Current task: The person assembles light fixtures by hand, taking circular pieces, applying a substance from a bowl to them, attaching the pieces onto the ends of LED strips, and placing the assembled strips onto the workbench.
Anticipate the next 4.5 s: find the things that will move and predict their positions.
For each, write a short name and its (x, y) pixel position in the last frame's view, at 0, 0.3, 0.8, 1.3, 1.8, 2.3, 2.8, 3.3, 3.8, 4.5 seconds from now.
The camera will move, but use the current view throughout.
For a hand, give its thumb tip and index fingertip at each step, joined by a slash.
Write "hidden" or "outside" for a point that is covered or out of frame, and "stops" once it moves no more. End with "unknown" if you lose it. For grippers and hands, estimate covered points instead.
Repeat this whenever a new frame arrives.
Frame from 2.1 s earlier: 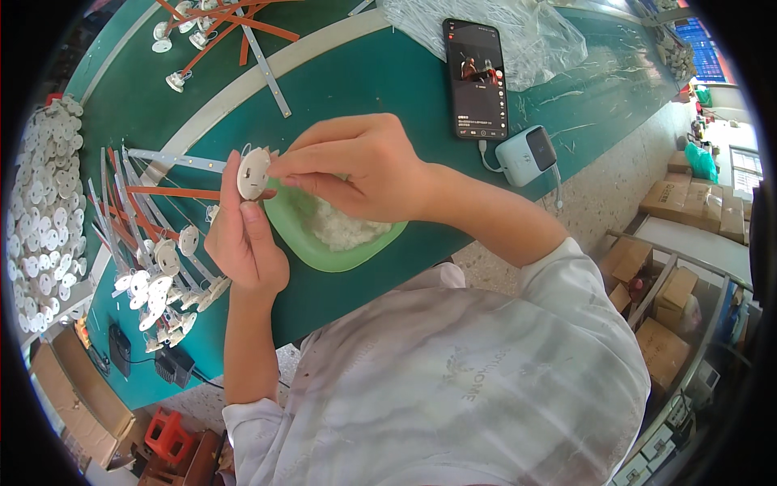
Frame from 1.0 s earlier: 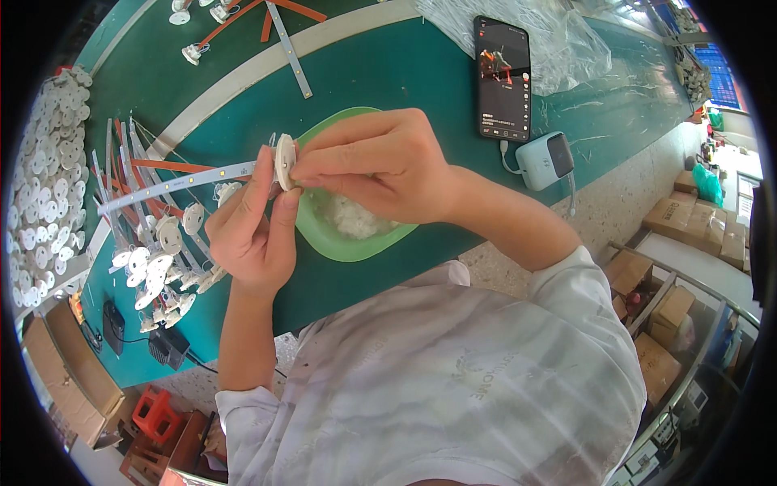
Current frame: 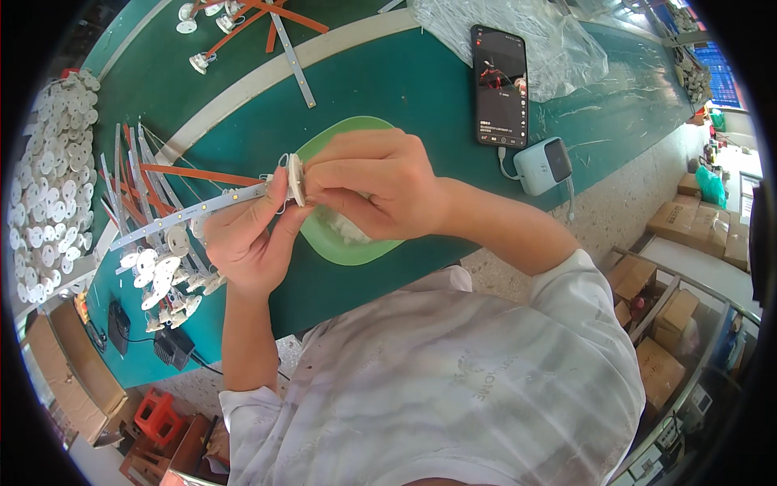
LED strip with round white base: (206, 208) (200, 209) (204, 221) (214, 205) (210, 211) (176, 134) (65, 217) hidden hidden hidden
LED strip with round white base: hidden hidden hidden hidden hidden hidden hidden hidden (231, 37) (195, 82)
left hand: (308, 204)/(284, 162) (309, 204)/(287, 165) (314, 212)/(290, 170) (317, 212)/(288, 166) (311, 211)/(284, 169) (257, 187)/(236, 155) (96, 274)/(91, 249) (122, 252)/(108, 209) (198, 89)/(221, 58) (197, 230)/(180, 192)
right hand: (322, 190)/(317, 188) (318, 195)/(313, 189) (322, 191)/(317, 188) (329, 192)/(323, 186) (319, 189)/(313, 187) (320, 187)/(301, 176) (320, 204)/(313, 201) (319, 208)/(309, 204) (313, 213)/(312, 210) (312, 199)/(319, 196)

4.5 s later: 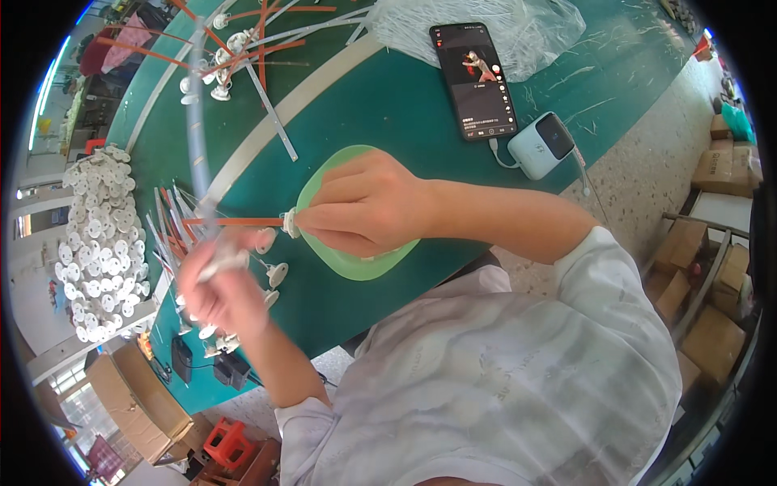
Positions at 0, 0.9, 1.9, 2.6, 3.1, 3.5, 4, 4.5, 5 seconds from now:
LED strip with round white base: (199, 158) (250, 168) (238, 167) (235, 186) (239, 190) (255, 180) (251, 184) (232, 187) (233, 200)
left hand: (225, 266)/(208, 240) (317, 214)/(296, 188) (317, 222)/(298, 194) (300, 215)/(279, 189) (310, 215)/(285, 185) (311, 224)/(285, 195) (305, 229)/(268, 202) (300, 229)/(266, 207) (304, 228)/(280, 187)
right hand: (318, 228)/(320, 225) (319, 210)/(300, 208) (326, 222)/(307, 226) (370, 238)/(360, 232) (348, 233)/(340, 227) (344, 225)/(334, 221) (333, 226)/(321, 223) (323, 221)/(320, 213) (329, 214)/(319, 211)

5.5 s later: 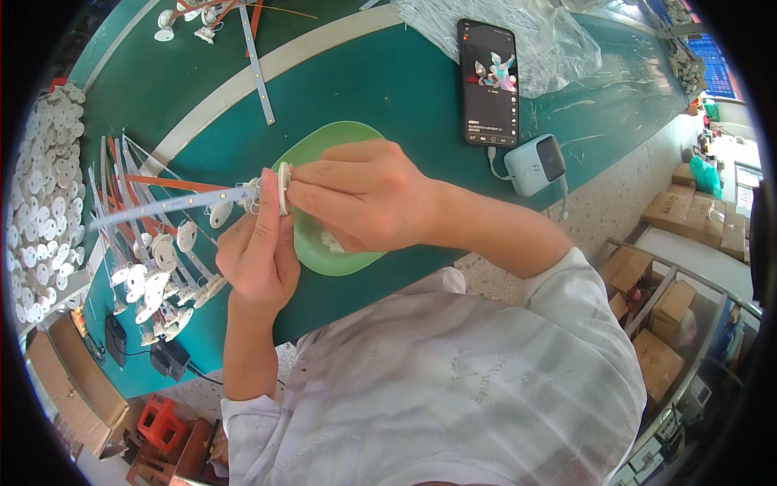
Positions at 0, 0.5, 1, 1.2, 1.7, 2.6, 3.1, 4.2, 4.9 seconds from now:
LED strip with round white base: (188, 202) (123, 165) (101, 242) hidden hidden hidden hidden hidden hidden
LED strip with round white base: (255, 62) (255, 62) (255, 62) (255, 62) (241, 43) (242, 44) (227, 63) (236, 14) (187, 4)
left hand: (282, 211)/(272, 165) (205, 203)/(183, 165) (98, 291)/(94, 267) (120, 270)/(114, 232) (270, 93)/(261, 84) (251, 95)/(249, 83) (232, 100)/(229, 103) (274, 93)/(285, 78) (264, 91)/(275, 85)
right hand: (321, 203)/(297, 193) (297, 199)/(282, 187) (297, 215)/(298, 210) (299, 209)/(300, 208) (305, 193)/(305, 192) (337, 91)/(360, 79) (320, 118)/(336, 106) (303, 139)/(289, 117) (307, 146)/(299, 115)

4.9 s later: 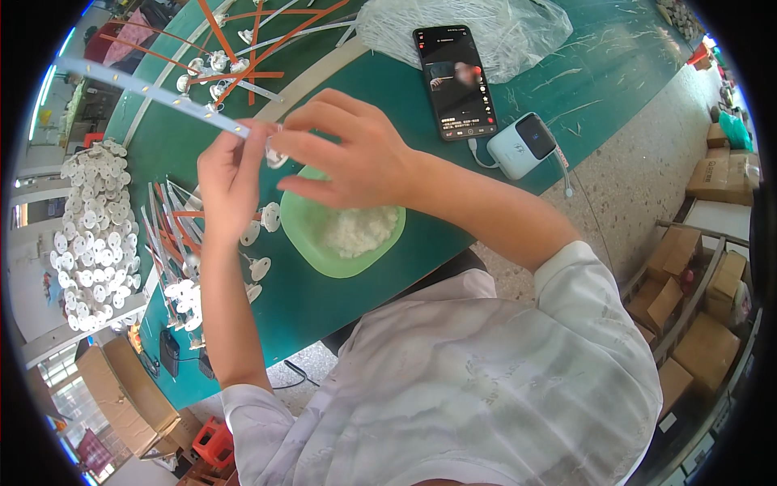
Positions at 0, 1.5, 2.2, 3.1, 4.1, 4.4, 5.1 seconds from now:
LED strip with round white base: (176, 101) (220, 184) (213, 205) (204, 234) (208, 237) stops
left hand: (264, 134)/(272, 128) (299, 229)/(282, 199) (270, 220)/(254, 200) (263, 225)/(241, 189) (272, 220)/(252, 187) (274, 220)/(254, 187) (278, 226)/(254, 191)
right hand: (299, 170)/(279, 148) (305, 232)/(287, 240) (314, 232)/(308, 216) (340, 238)/(331, 234) (320, 229)/(319, 225) (316, 229)/(305, 223) (296, 212)/(289, 210)

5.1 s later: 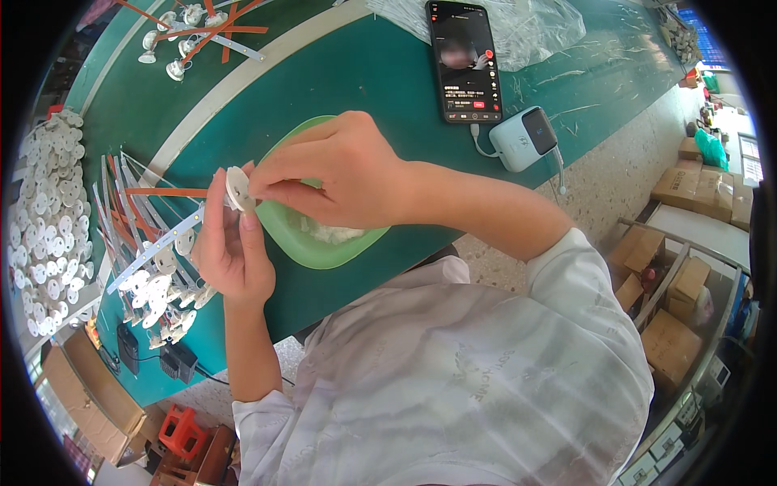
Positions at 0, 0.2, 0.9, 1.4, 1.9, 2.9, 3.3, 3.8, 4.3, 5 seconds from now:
LED strip with round white base: (172, 234) (178, 243) (180, 248) (176, 249) (180, 254) (166, 173) (169, 165) (43, 259) (104, 258) (107, 276)
left hand: (248, 208)/(221, 165) (248, 219)/(220, 177) (256, 221)/(221, 179) (249, 232)/(215, 188) (255, 228)/(222, 186) (251, 202)/(235, 163) (250, 201)/(239, 167) (84, 283)/(77, 260) (111, 289)/(111, 280) (134, 316)/(135, 309)
right hand: (273, 192)/(265, 189) (274, 199)/(268, 198) (272, 206)/(267, 205) (275, 227)/(259, 227) (275, 213)/(268, 212) (281, 205)/(261, 204) (282, 208)/(262, 205) (281, 197)/(269, 192) (297, 199)/(286, 194) (306, 205)/(289, 202)

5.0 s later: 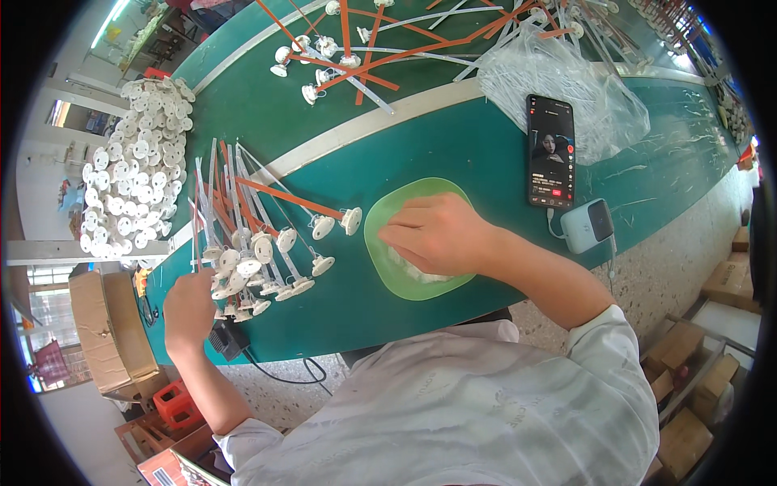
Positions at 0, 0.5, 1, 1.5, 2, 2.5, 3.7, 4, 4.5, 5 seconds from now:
LED strip with round white base: hidden hidden (361, 71) (314, 185) (332, 190) (335, 184) (336, 153) (318, 169) (325, 170) (304, 179)
left hand: (208, 281)/(211, 276) (280, 128)/(299, 101) (354, 147)/(364, 132) (391, 242)/(387, 210) (401, 245)/(391, 203) (397, 246)/(385, 202) (397, 247)/(392, 211) (393, 246)/(387, 208) (393, 240)/(386, 206) (368, 227)/(360, 197)
right hand: (406, 243)/(395, 236) (402, 248)/(393, 242) (398, 258)/(394, 253) (388, 248)/(386, 228) (408, 238)/(391, 226) (400, 240)/(387, 227) (406, 246)/(400, 236) (401, 243)/(393, 234) (398, 241)/(390, 228) (407, 235)/(407, 218)

